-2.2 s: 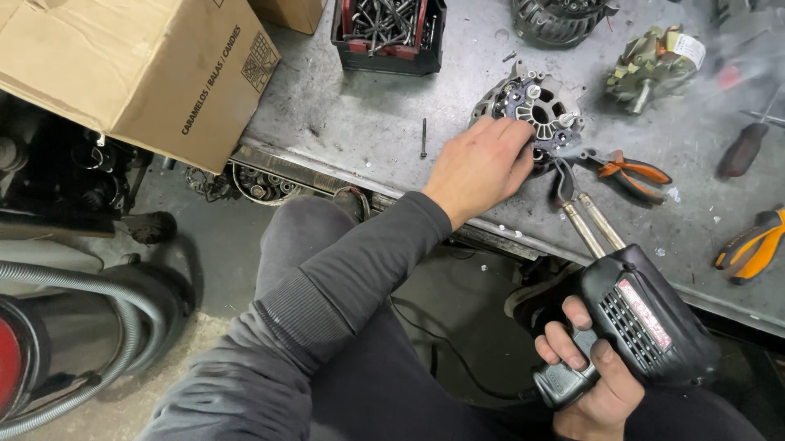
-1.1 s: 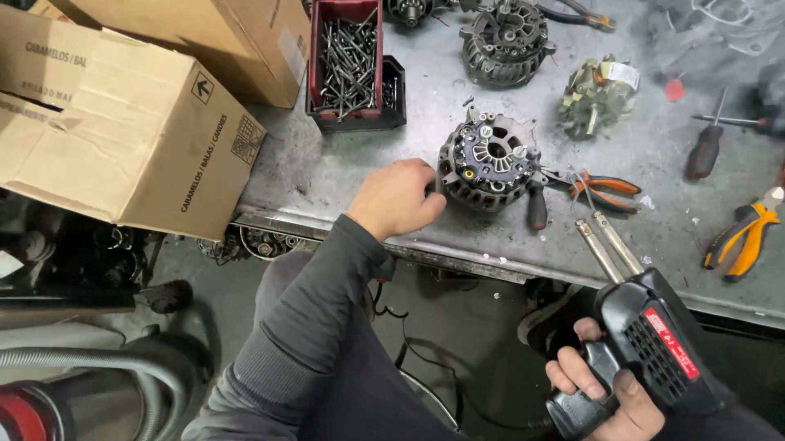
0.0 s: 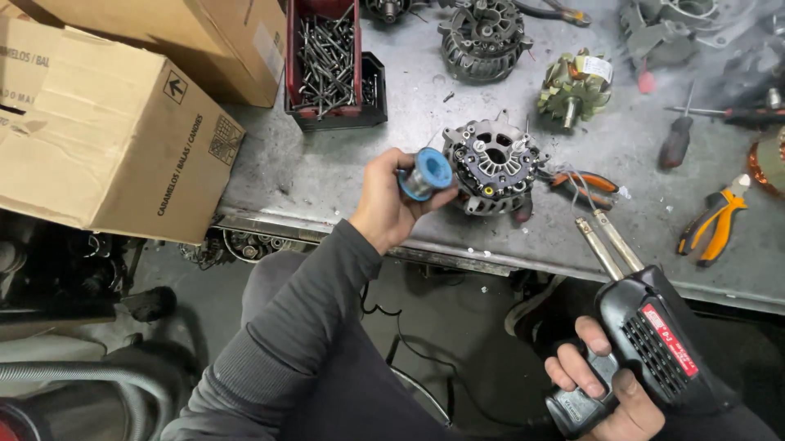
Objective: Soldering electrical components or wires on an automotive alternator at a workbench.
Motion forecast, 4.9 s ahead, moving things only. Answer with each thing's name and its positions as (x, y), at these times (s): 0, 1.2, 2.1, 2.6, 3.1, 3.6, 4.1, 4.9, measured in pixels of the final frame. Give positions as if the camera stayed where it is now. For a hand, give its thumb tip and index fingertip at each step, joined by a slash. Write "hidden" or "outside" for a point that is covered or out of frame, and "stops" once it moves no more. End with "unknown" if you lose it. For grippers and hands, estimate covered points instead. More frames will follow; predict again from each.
black soldering gun: (648, 338) (622, 342) (602, 328) (599, 328) (598, 327) stops
blue spool of solder wire: (424, 175) (440, 197) (441, 220) (445, 218) stops
left hand: (409, 156)/(442, 160) (434, 173)/(456, 173) (447, 193)/(449, 197) (450, 193)/(449, 194) (452, 194)/(450, 196) (454, 196)/(453, 196) stops
right hand: (626, 381)/(616, 329) (607, 390)/(588, 326) (595, 377)/(576, 316) (596, 373)/(573, 314) (594, 370)/(571, 321) stops

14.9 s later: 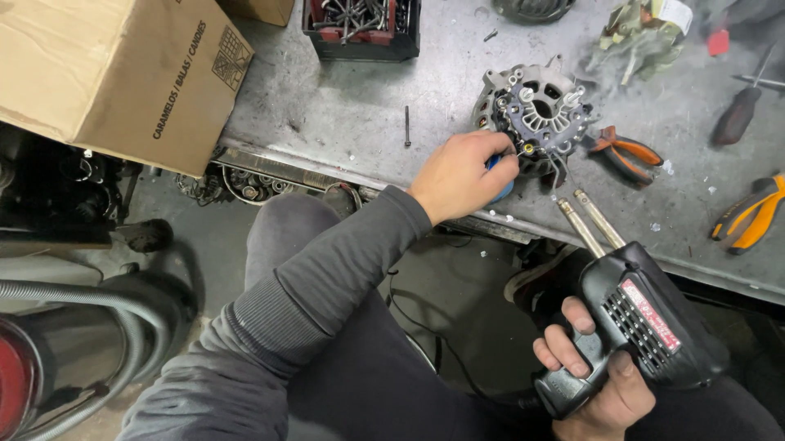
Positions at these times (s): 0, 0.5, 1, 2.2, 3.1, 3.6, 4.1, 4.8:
black soldering gun: (632, 316) (632, 315) (631, 314) (673, 338) hidden hidden (761, 346) (736, 389)
blue spool of solder wire: (497, 175) (498, 176) (500, 177) (508, 120) (483, 111) (484, 115) (550, 224) (513, 124)
alternator housing with rectifier and yellow terminal: (535, 118) (535, 118) (535, 118) (535, 118) (535, 118) (535, 118) (535, 118) (510, 145)
left hand: (512, 161)/(508, 158) (513, 163)/(510, 159) (515, 162)/(512, 157) (504, 124)/(521, 97) (457, 91)/(491, 88) (467, 93)/(495, 110) (552, 235)/(564, 208) (516, 111)/(528, 102)
right hand: (624, 359)/(594, 311) (626, 356)/(595, 307) (626, 356)/(595, 309) (665, 383)/(612, 327) unknown

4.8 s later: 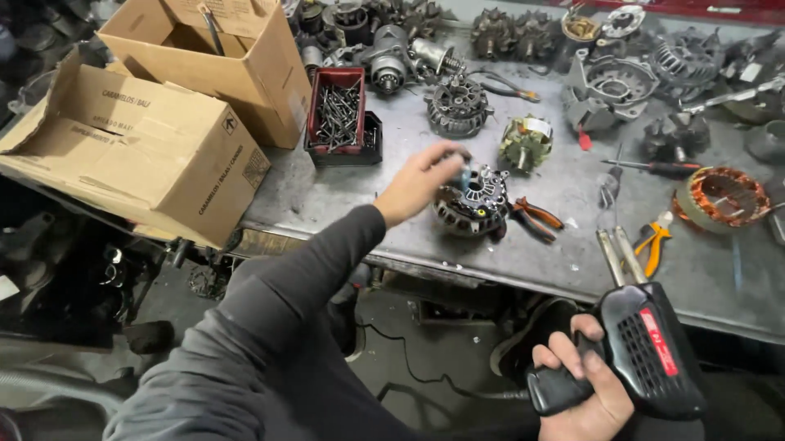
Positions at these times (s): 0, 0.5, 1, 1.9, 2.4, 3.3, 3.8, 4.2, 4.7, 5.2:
black soldering gun: (638, 347) (651, 359) (650, 350) (644, 347) (647, 350) (650, 352) (655, 348) (647, 352) (618, 341) (630, 349)
blue spool of solder wire: (461, 175) (449, 220) (457, 244) (471, 285) (481, 275) hidden hidden hidden (442, 216) (450, 225)
alternator housing with rectifier and yellow terminal: (473, 201) (498, 193) (505, 193) (501, 194) (498, 194) (514, 208) (524, 212) (510, 206) (507, 189) (501, 179)
left hand: (461, 166)/(470, 161) (459, 196)/(465, 205) (474, 215)/(462, 222) (494, 280)/(519, 231) (505, 259)/(501, 248) (462, 247)/(458, 229) (491, 269)/(482, 189) (487, 259)/(465, 197) (455, 186)/(451, 207) (460, 198)/(465, 209)
right hand: (591, 366)/(612, 329) (632, 403)/(630, 352) (623, 385)/(620, 354) (617, 375)/(624, 332) (622, 381)/(622, 334) (631, 391)/(630, 336) (665, 395)/(644, 355) (635, 389)/(629, 340) (600, 373)/(597, 319) (601, 379)/(603, 340)

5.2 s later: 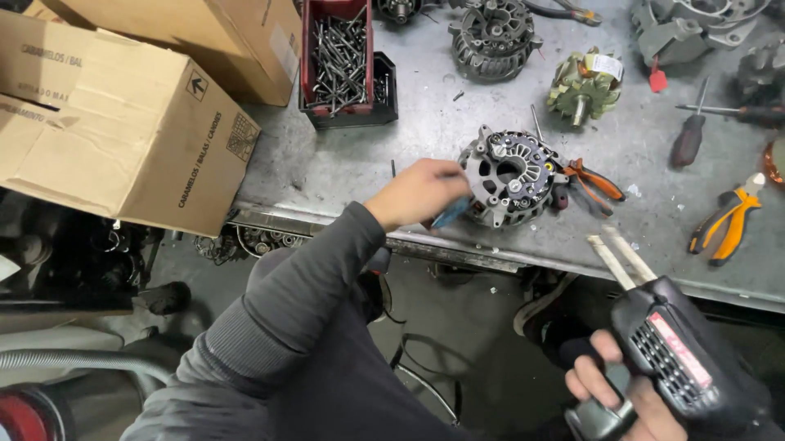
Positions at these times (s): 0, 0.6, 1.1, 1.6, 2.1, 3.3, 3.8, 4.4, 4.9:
black soldering gun: (662, 349) (711, 357) (693, 357) (646, 342) (626, 333) (642, 335) (635, 334) stops
blue spool of solder wire: (449, 211) hidden hidden (465, 199) (479, 194) (476, 170) (456, 172) (446, 184) (451, 200)
left hand: (459, 179)/(467, 190) (484, 257)/(474, 227) (463, 221)/(463, 202) (467, 183)/(461, 181) (482, 204)/(487, 182) (477, 168)/(488, 144) (453, 140)/(474, 151) (445, 149)/(468, 166) (454, 166)/(467, 170)
right hand: (628, 384)/(629, 337) (629, 346)/(770, 374) (680, 366)/(666, 327) (663, 368)/(621, 317) (648, 369)/(600, 319) (667, 382)/(616, 315) (650, 371)/(609, 324) (645, 367)/(607, 321) (646, 364)/(607, 319)

